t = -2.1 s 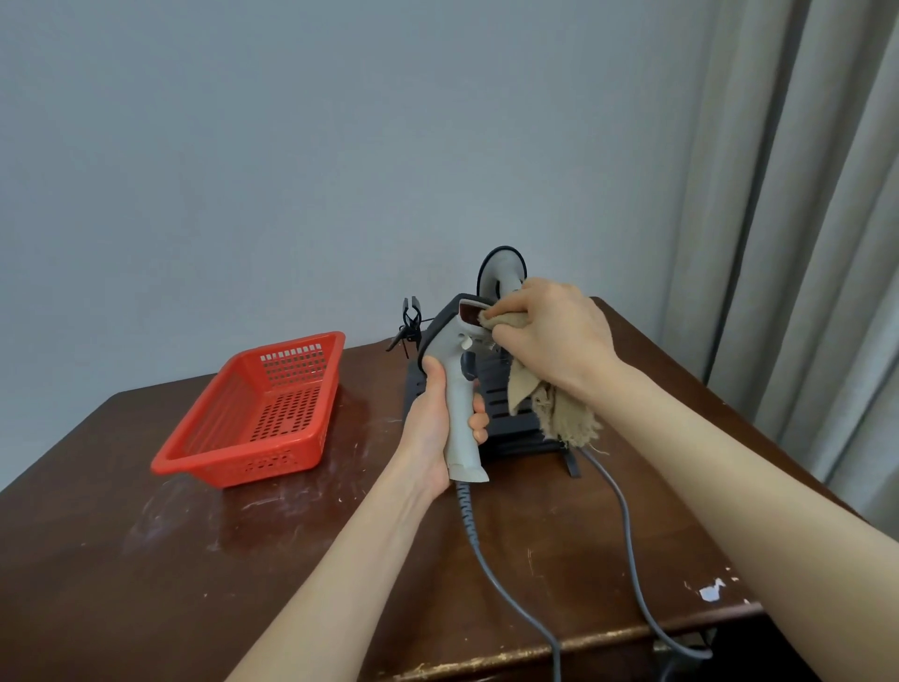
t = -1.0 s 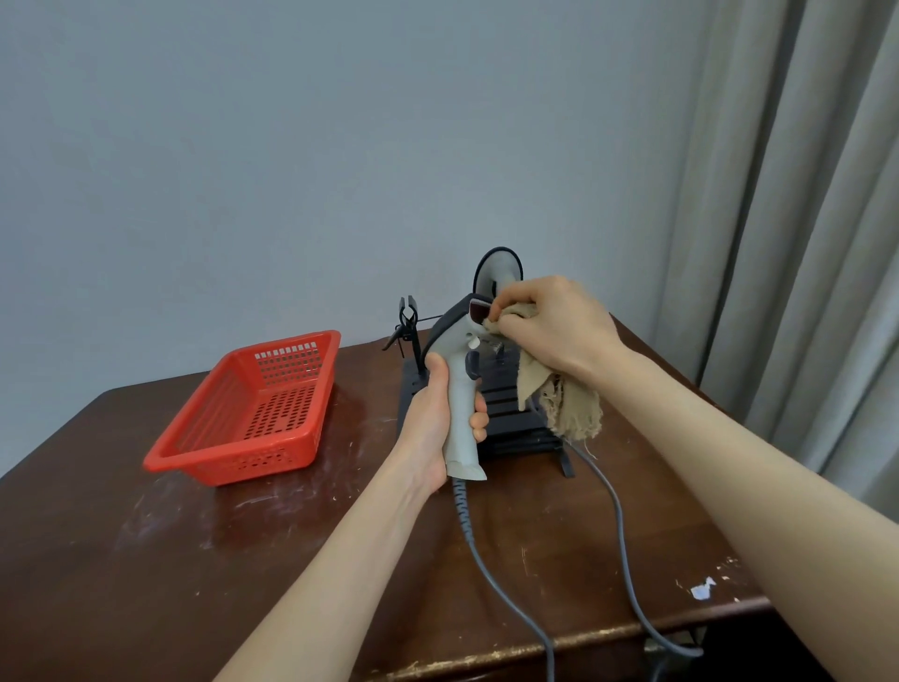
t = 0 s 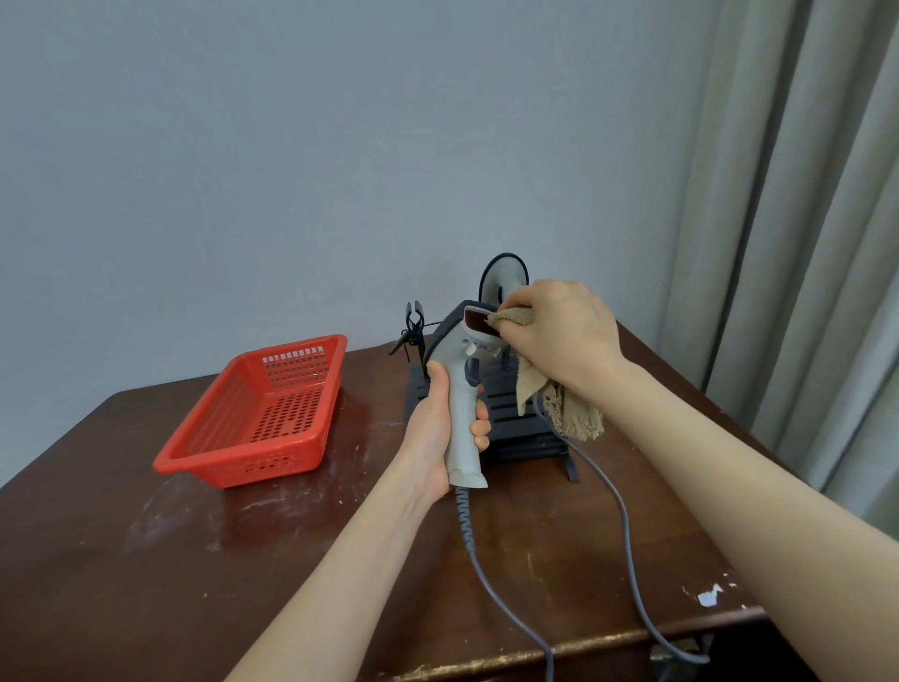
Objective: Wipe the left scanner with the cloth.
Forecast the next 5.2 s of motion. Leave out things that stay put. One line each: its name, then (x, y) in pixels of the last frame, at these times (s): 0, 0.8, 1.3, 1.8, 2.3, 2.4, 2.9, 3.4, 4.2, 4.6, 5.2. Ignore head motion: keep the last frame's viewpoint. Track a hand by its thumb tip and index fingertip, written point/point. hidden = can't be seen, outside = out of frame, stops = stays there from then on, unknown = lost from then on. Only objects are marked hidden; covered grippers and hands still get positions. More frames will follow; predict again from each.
frayed beige cloth: (556, 392) (576, 388) (565, 391) (548, 394) (572, 394) (545, 393) (569, 398) (532, 389) (561, 385) (564, 399) (581, 405)
right hand: (499, 310)/(496, 308) (496, 332)/(482, 331) (519, 319)/(516, 318) (501, 314)/(485, 307) (519, 322)/(499, 324) (494, 322)/(477, 318) (508, 324)/(490, 324) (475, 314)/(468, 315) (541, 329)/(514, 312) (515, 327)/(508, 317) (524, 331)/(501, 337)

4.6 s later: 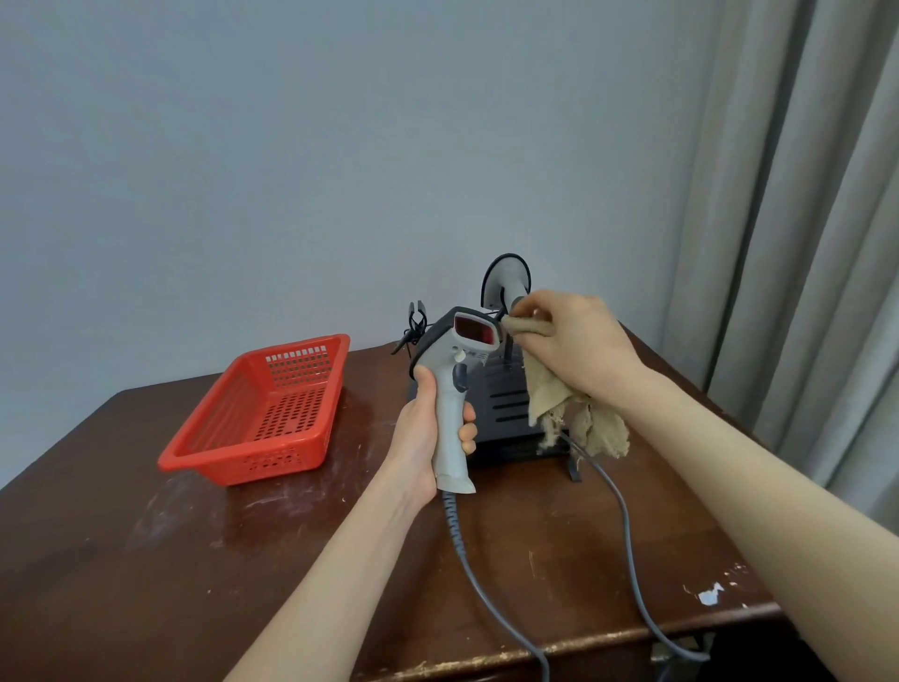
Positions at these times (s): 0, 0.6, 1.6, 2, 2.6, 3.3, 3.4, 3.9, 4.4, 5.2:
gray handheld barcode scanner: (449, 384) (460, 386) (460, 389) (464, 388) (463, 389) (462, 405) stops
frayed beige cloth: (566, 399) (583, 405) (588, 404) (590, 406) (583, 411) (593, 430) (593, 428) (589, 425) (598, 423) (582, 427)
left hand: (426, 360)/(472, 391) (441, 359)/(477, 399) (441, 357)/(474, 400) (446, 357)/(480, 401) (445, 363)/(481, 404) (441, 376)/(483, 413) (442, 376)/(482, 413) (445, 373)/(480, 412) (449, 375)/(482, 414) (451, 380)/(478, 419)
right hand: (518, 327)/(510, 317) (527, 331)/(504, 337) (526, 328)/(502, 340) (533, 324)/(510, 338) (526, 332)/(501, 344) (528, 350)/(502, 356) (527, 348)/(504, 355) (529, 342)/(507, 349) (536, 341)/(512, 356) (527, 350)/(511, 362)

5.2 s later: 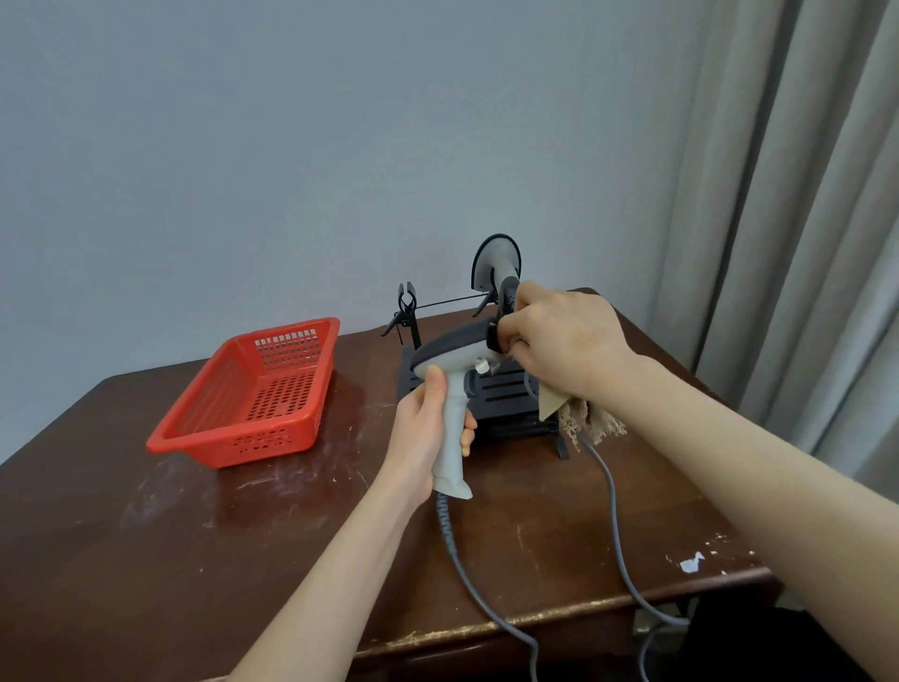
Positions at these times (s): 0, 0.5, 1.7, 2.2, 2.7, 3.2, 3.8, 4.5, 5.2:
frayed beige cloth: (572, 405) (569, 398) (560, 397) (579, 399) (553, 397) (542, 394) (578, 403) (576, 401) (538, 399)
right hand: (517, 329)/(501, 341) (511, 325)/(492, 338) (492, 334)/(472, 336) (510, 322)/(489, 330) (500, 315)/(484, 314) (483, 328)/(457, 328) (511, 327)/(492, 329) (517, 319)/(496, 329) (496, 317)/(480, 312)

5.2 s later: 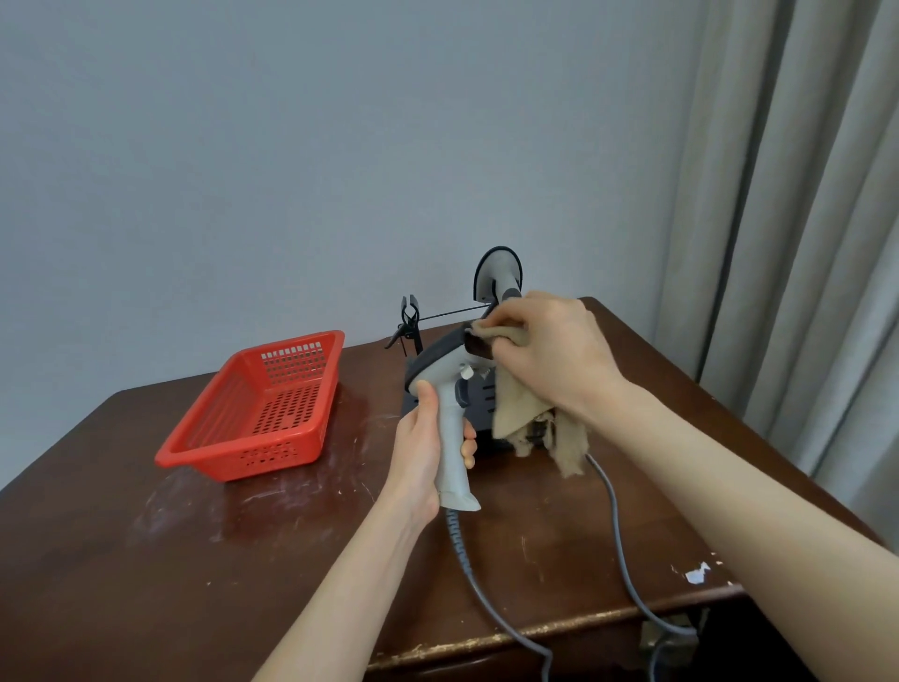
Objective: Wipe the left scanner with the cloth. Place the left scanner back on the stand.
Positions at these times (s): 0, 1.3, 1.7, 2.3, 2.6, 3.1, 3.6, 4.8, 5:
gray handheld barcode scanner: (448, 398) (434, 377) (450, 359) (434, 288) (436, 271) (412, 262) (406, 269) (404, 297) (405, 297)
frayed beige cloth: (538, 412) (589, 391) (625, 424) (578, 443) stops
left hand: (430, 373)/(471, 414) (414, 357)/(449, 389) (456, 364)/(465, 364) (435, 301)/(435, 289) (425, 284)/(434, 275) (438, 346)/(375, 321) (430, 346)/(408, 340) (424, 348)/(411, 353) (422, 346)/(409, 351)
right hand: (497, 330)/(481, 324) (564, 302)/(552, 304) (603, 369)/(595, 364) (428, 285)/(444, 331) (422, 298)/(433, 310) (405, 288)/(416, 297) (396, 295)/(408, 311) (400, 314)/(406, 305) (403, 314)/(407, 315)

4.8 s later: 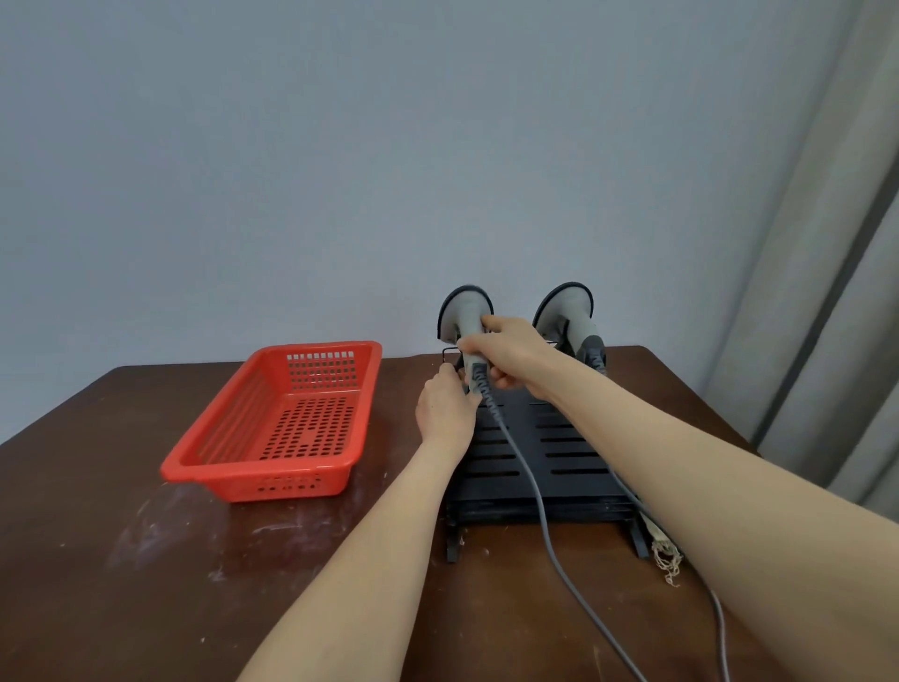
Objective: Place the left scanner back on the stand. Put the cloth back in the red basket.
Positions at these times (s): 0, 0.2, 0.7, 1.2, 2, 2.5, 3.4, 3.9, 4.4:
frayed beige cloth: (662, 547) (662, 547) (662, 547) (662, 547) (662, 547) (727, 537) (551, 271) (323, 357) (322, 425)
left hand: (474, 383)/(457, 384) (473, 380)/(455, 383) (476, 383)/(452, 377) (461, 377)/(431, 336) (556, 311)/(552, 323) (670, 410)/(667, 393) (526, 248)/(529, 290) (307, 348)/(300, 345) (299, 408)/(298, 400)
right hand: (463, 344)/(467, 333) (464, 344)/(465, 344) (462, 342)/(465, 332) (479, 333)/(482, 345) (597, 326)/(597, 310) (663, 478)/(719, 512) (550, 254)/(562, 257) (338, 356)/(362, 327) (343, 394)/(339, 383)

